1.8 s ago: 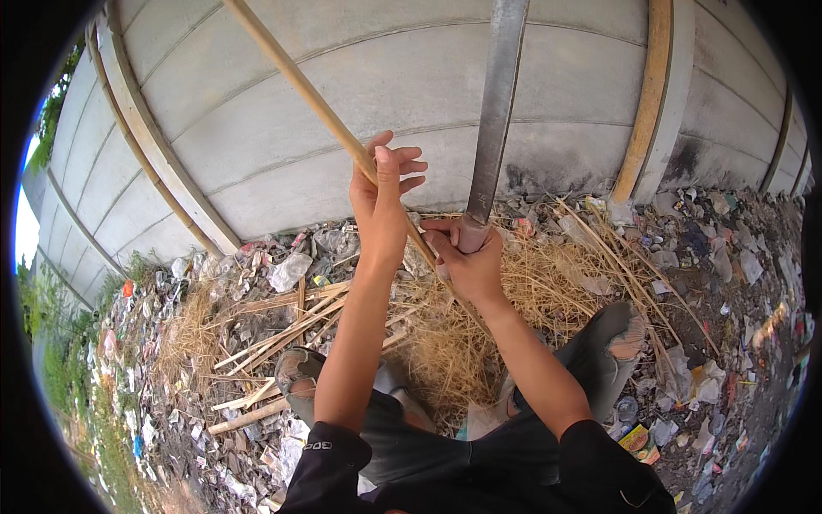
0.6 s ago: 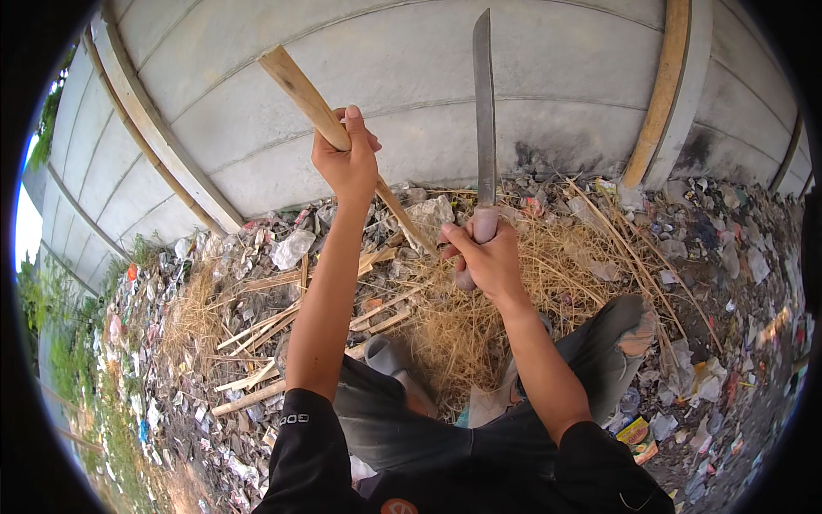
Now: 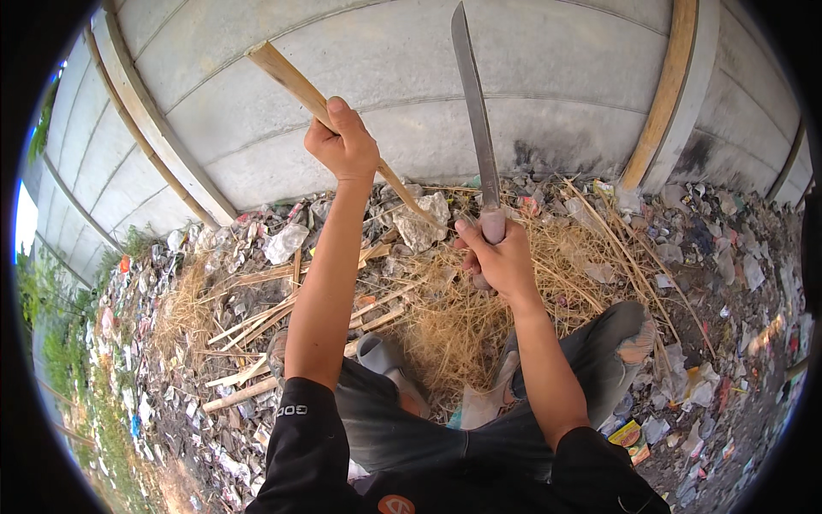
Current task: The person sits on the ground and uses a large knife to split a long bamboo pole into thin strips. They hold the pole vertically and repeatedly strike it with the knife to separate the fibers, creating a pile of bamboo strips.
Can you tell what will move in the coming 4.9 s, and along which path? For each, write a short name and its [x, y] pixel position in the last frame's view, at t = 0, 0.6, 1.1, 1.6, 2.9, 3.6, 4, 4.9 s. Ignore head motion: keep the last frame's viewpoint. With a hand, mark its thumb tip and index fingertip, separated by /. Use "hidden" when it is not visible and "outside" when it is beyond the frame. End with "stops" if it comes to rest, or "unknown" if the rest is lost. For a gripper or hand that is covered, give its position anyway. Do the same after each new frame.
long split bamboo stick: [363, 152] [381, 125] [384, 126] [345, 133] [334, 122] [330, 122] [340, 135] [357, 149]
machete with brown handle: [484, 152] [585, 131] [479, 131] [469, 151] [442, 140] [416, 238] [416, 153] [422, 280]
left hand: [332, 95]/[350, 127] [357, 50]/[363, 81] [354, 36]/[365, 62] [287, 42]/[316, 62] [265, 53]/[305, 70] [258, 45]/[306, 64] [281, 58]/[317, 80] [322, 89]/[348, 113]
right hand: [464, 223]/[470, 239] [539, 189]/[490, 214] [487, 175]/[472, 216] [485, 203]/[469, 246] [456, 186]/[439, 227] [435, 256]/[429, 288] [432, 200]/[420, 240] [429, 308]/[439, 332]

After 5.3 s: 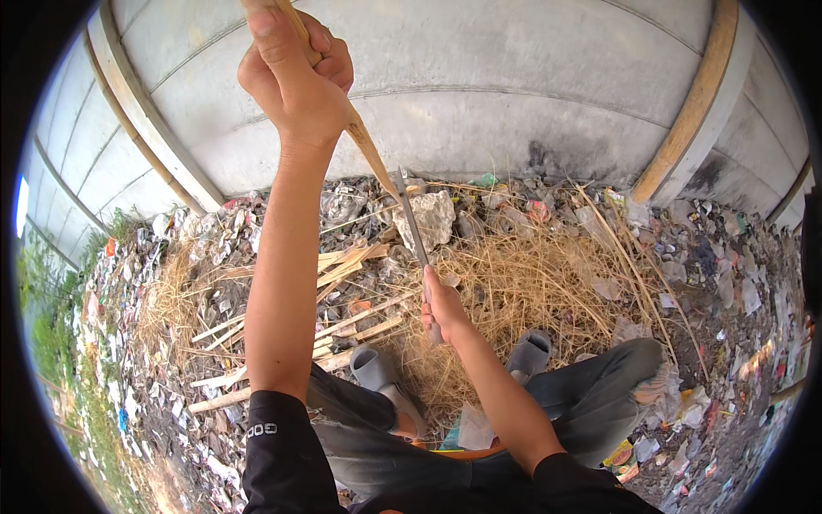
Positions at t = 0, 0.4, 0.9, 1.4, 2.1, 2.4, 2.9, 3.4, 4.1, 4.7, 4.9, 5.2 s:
long split bamboo stick: [352, 121] [341, 120] [347, 112] [345, 117] [348, 125] [345, 124] [344, 128] [343, 127] [336, 113] [325, 108] [321, 109] [309, 105]
machete with brown handle: [419, 244] [419, 246] [420, 254] [425, 260] [498, 155] [412, 250] [411, 224] [414, 256] [399, 159] [425, 253] [407, 217] [424, 260]
left hand: [249, 14]/[317, 44] [232, 22]/[301, 44] outside/[328, 31] outside/[318, 26] [277, 5]/[321, 48] [273, 10]/[319, 47] [257, 12]/[310, 49] [261, 7]/[312, 40] outside/[303, 23] outside/[292, 23] outside/[278, 22] [222, 5]/[262, 33]
right hand: [429, 266]/[428, 298] [430, 269]/[431, 302] [428, 279]/[432, 307] [437, 277]/[446, 311] [463, 247]/[437, 277] [422, 270]/[424, 299] [426, 250]/[427, 284] [428, 280]/[432, 300] [417, 219]/[419, 256] [438, 267]/[434, 293] [419, 242]/[422, 268] [432, 279]/[432, 298]

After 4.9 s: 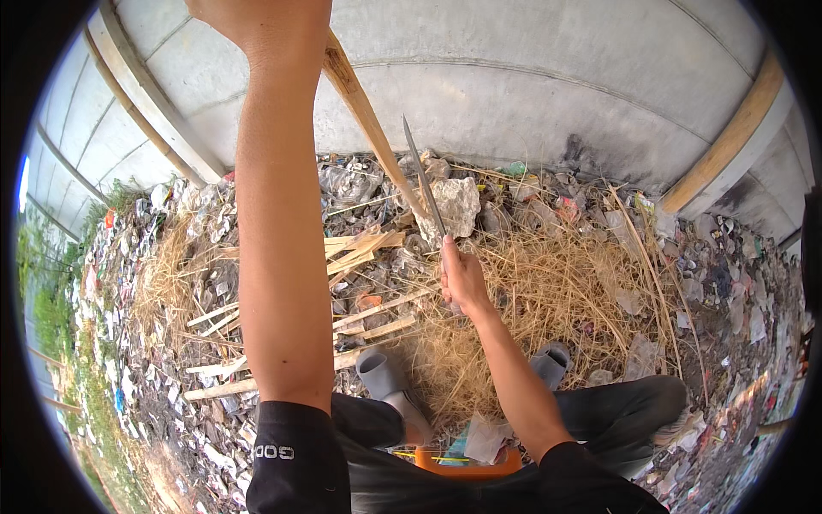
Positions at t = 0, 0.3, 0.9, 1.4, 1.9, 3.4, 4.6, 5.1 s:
long split bamboo stick: [342, 75] [322, 66] [313, 72] [282, 109] [303, 96] [378, 76] [460, 59] [484, 59]
machete with brown handle: [434, 212] [447, 259] [469, 218] [472, 160] [449, 184] [551, 189] [550, 205] [477, 231]
right hand: [447, 243]/[447, 273] [454, 281]/[451, 301] [456, 264]/[447, 288] [476, 228]/[459, 264] [468, 237]/[462, 277] [568, 271]/[525, 315] [564, 286]/[528, 324] [490, 259]/[479, 302]

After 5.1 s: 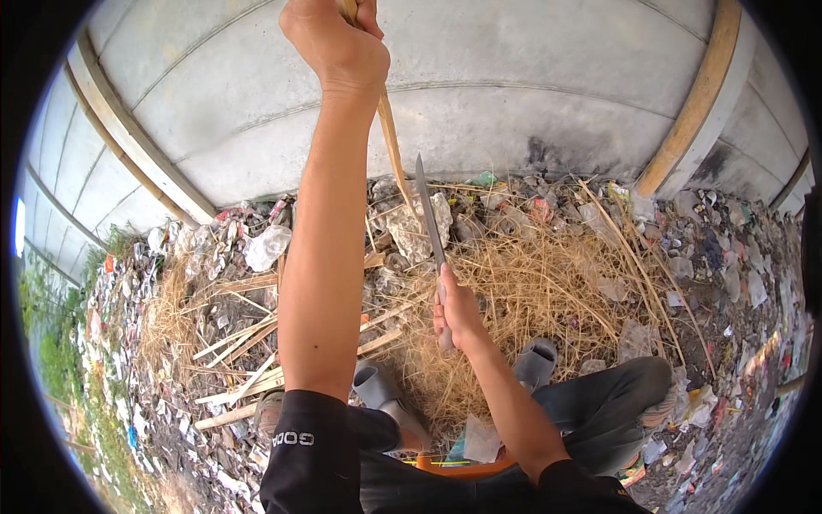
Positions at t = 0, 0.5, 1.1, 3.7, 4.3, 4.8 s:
long split bamboo stick: [383, 100] [363, 91] [346, 104] hidden [324, 90] [307, 103]
machete with brown handle: [434, 240] [426, 237] [453, 272] [499, 165] [455, 214] [462, 175]
left hand: outside/[327, 1] outside/[297, 7] outside/[289, 1] unknown
right hand: [449, 264]/[444, 303] [453, 258]/[442, 296] [451, 278]/[442, 303] [462, 229]/[444, 252] [444, 260]/[441, 282] [466, 226]/[448, 256]

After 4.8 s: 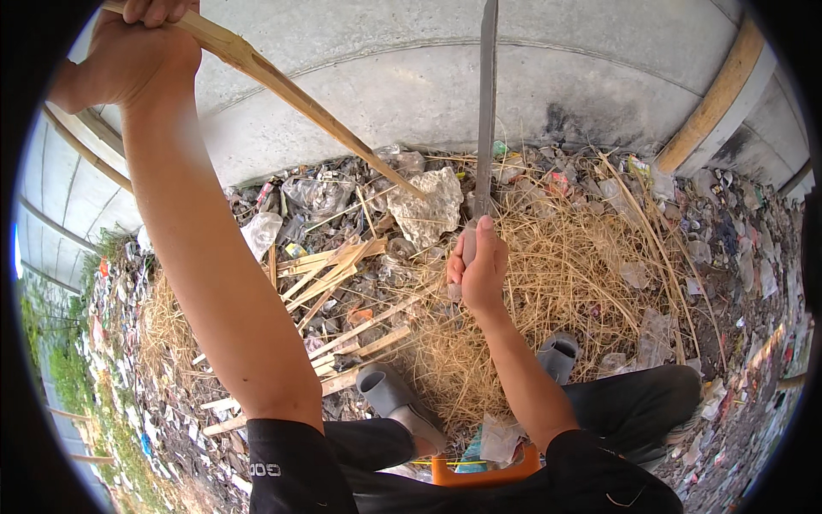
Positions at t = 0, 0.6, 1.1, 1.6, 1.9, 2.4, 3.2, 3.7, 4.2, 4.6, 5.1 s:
long split bamboo stick: [263, 72] [299, 34] [299, 26] [284, 45] [283, 51] [279, 50] [227, 102] hidden outside hidden outside
machete with brown handle: [484, 154] [504, 125] [460, 265] [564, 160] [444, 216] [439, 260] [464, 258] [581, 346] [549, 428] [490, 467] hidden
right hand: [492, 223]/[467, 258] [520, 179]/[478, 223] [458, 286]/[452, 313] [494, 235]/[462, 256] [450, 250]/[447, 285] [443, 290]/[446, 318] [452, 326]/[456, 359] [546, 415]/[541, 423] [524, 490]/[521, 487] outside/[503, 484] unknown

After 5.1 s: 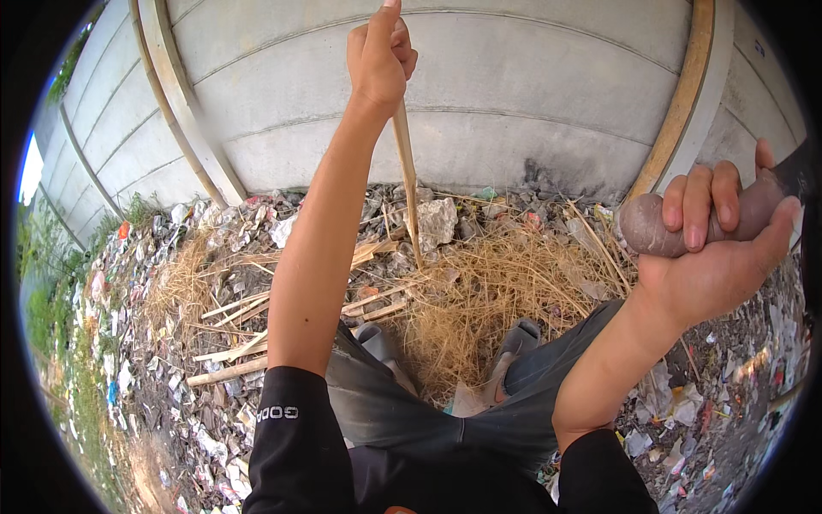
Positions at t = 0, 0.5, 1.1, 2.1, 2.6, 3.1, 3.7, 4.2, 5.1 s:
long split bamboo stick: [403, 141] [395, 141] [370, 142] [374, 140] [378, 141] [395, 141] [398, 135] [405, 131] [381, 137]
machete with brown handle: hidden [641, 86] [645, 86] [487, 262] [438, 269] [465, 214] [425, 257] [459, 222] [428, 240]
left hand: outside/[384, 47] [368, 9]/[377, 51] [313, 18]/[328, 53] [333, 29]/[323, 61] [352, 27]/[335, 61] [370, 21]/[351, 55] [388, 16]/[369, 54] [370, 9]/[363, 52] [331, 19]/[335, 64]
right hand: [784, 211]/[730, 140] [643, 146]/[596, 142] [637, 135]/[597, 127] [492, 267]/[480, 293] [459, 282]/[446, 308] [469, 291]/[450, 303] [437, 292]/[433, 314] [440, 277]/[431, 294] [425, 289]/[425, 309]

